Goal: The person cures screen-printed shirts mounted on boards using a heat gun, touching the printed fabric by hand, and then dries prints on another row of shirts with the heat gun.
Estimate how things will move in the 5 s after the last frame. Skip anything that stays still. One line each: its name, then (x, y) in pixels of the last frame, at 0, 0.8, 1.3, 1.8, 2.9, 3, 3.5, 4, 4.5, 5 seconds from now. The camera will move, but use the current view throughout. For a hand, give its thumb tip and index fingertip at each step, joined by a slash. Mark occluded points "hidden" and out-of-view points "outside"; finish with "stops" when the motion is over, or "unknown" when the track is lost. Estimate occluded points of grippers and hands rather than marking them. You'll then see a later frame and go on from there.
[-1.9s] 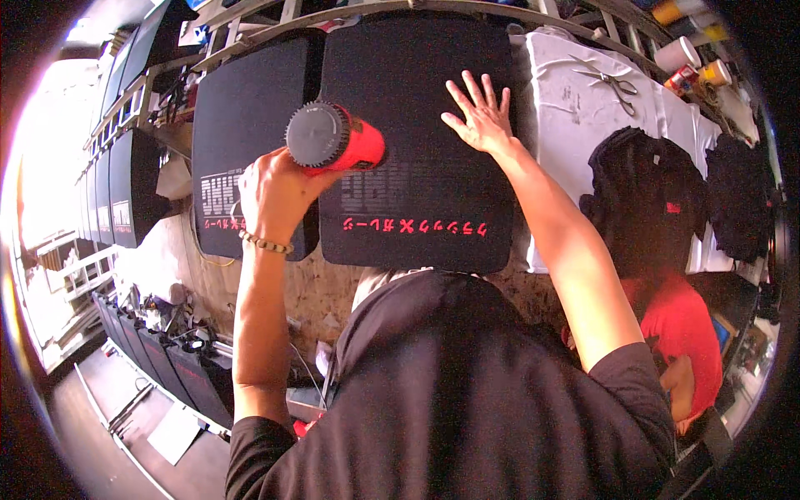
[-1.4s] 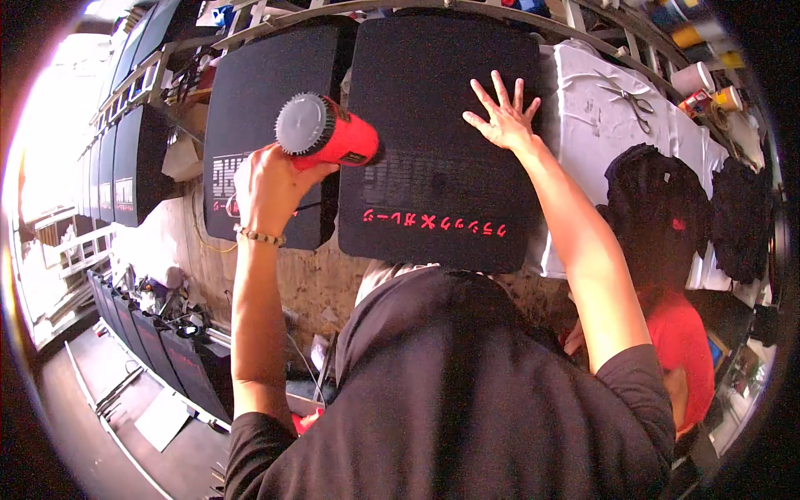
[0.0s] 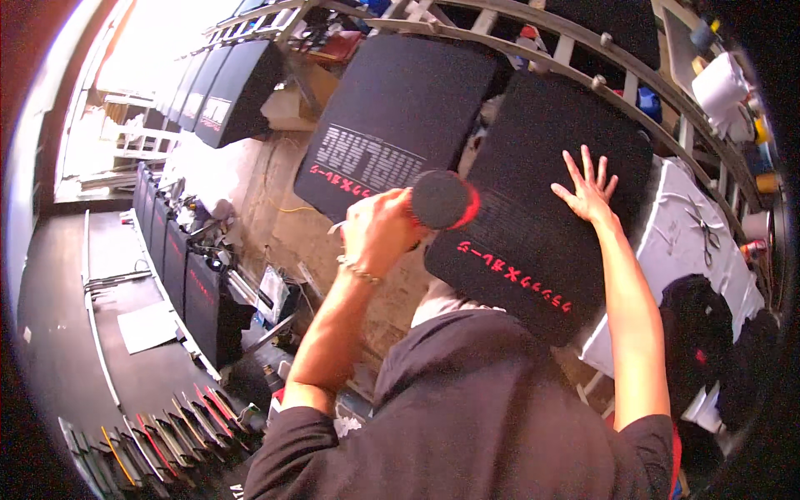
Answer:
red heat gun: (442, 203) (458, 216) (484, 169) (444, 170) (418, 217) (418, 219) (460, 212) (504, 186) (482, 192) (468, 219)
left hand: (438, 226)/(416, 205) (446, 237)/(432, 216) (474, 195)/(457, 174) (438, 198)/(418, 177) (414, 241)/(397, 216) (414, 243)/(399, 218) (452, 236)/(436, 213) (499, 215)/(482, 184) (476, 219)/(457, 193) (460, 247)/(443, 215)

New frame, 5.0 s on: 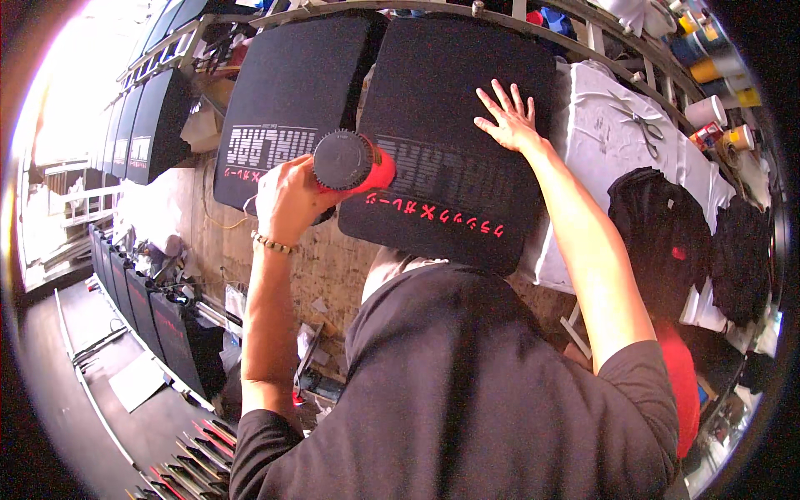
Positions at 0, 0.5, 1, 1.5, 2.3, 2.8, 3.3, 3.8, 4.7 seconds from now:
red heat gun: (352, 165) (394, 141) (343, 183) (364, 185) (379, 179) (416, 121) (385, 126) (371, 182) (439, 136)
left hand: (351, 194)/(328, 169) (387, 171)/(364, 145) (346, 212)/(320, 195) (364, 208)/(339, 190) (361, 199)/(355, 174) (404, 148)/(392, 119) (375, 153)/(359, 128) (358, 204)/(345, 181) (434, 167)/(412, 144)

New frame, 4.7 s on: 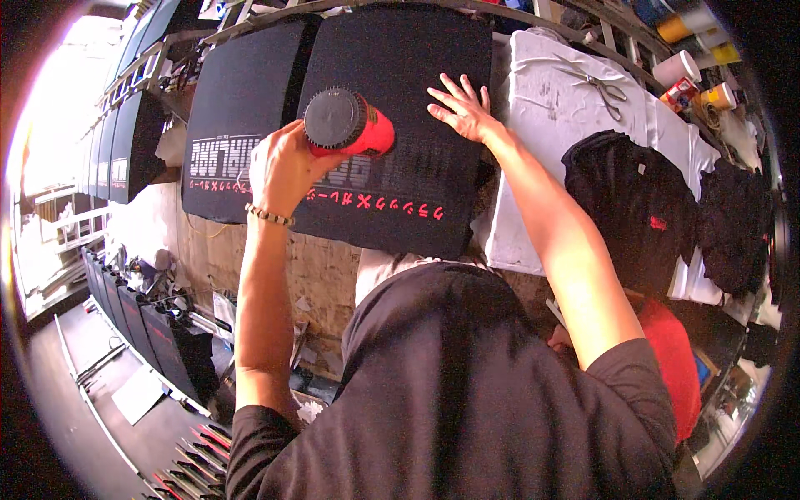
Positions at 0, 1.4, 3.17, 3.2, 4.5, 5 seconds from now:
red heat gun: (348, 125) (382, 121) (435, 127) (437, 127) (431, 185) (372, 187)
left hand: (345, 155)/(322, 137) (378, 152)/(354, 129) (425, 155)/(405, 127) (426, 155)/(405, 127) (414, 208)/(404, 177) (362, 217)/(344, 182)
right hand: (426, 112)/(429, 89) (428, 106)/(430, 92) (435, 97)/(432, 91) (435, 96)/(433, 91) unknown

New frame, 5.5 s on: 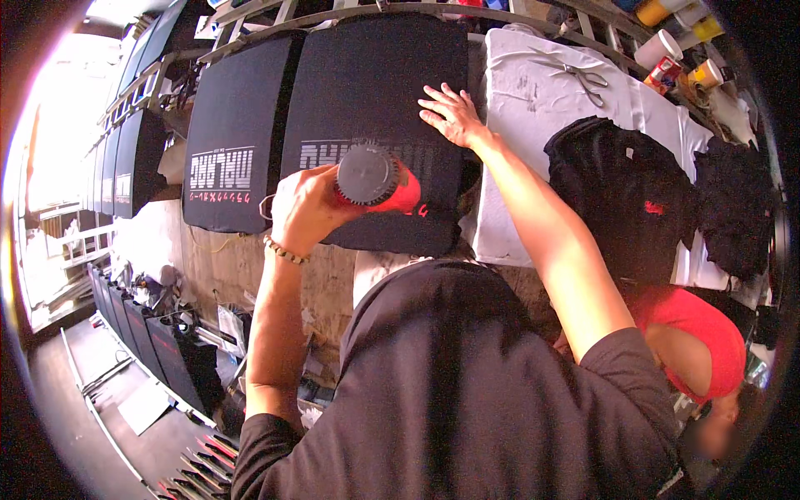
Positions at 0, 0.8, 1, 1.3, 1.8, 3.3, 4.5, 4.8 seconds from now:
red heat gun: (376, 180) (351, 181) (310, 182) (313, 166) (252, 186) (89, 366) (105, 127) (108, 90)
black power cord: hidden hidden hidden hidden hidden (141, 256) (169, 58) (184, 30)
left hand: (363, 205)/(352, 176) (337, 208)/(326, 179) (301, 205)/(290, 179) (295, 193)/(292, 166) (254, 217)/(246, 186) (95, 365)/(99, 363) (105, 136)/(108, 133) (110, 94)/(113, 92)
right hand: (419, 117)/(420, 102) (417, 134)/(421, 103) (416, 136)/(422, 105) (419, 136)/(425, 113) (437, 121)/(444, 106) (113, 174)/(125, 181) (162, 8)/(164, 11) (179, 8)/(186, 5)

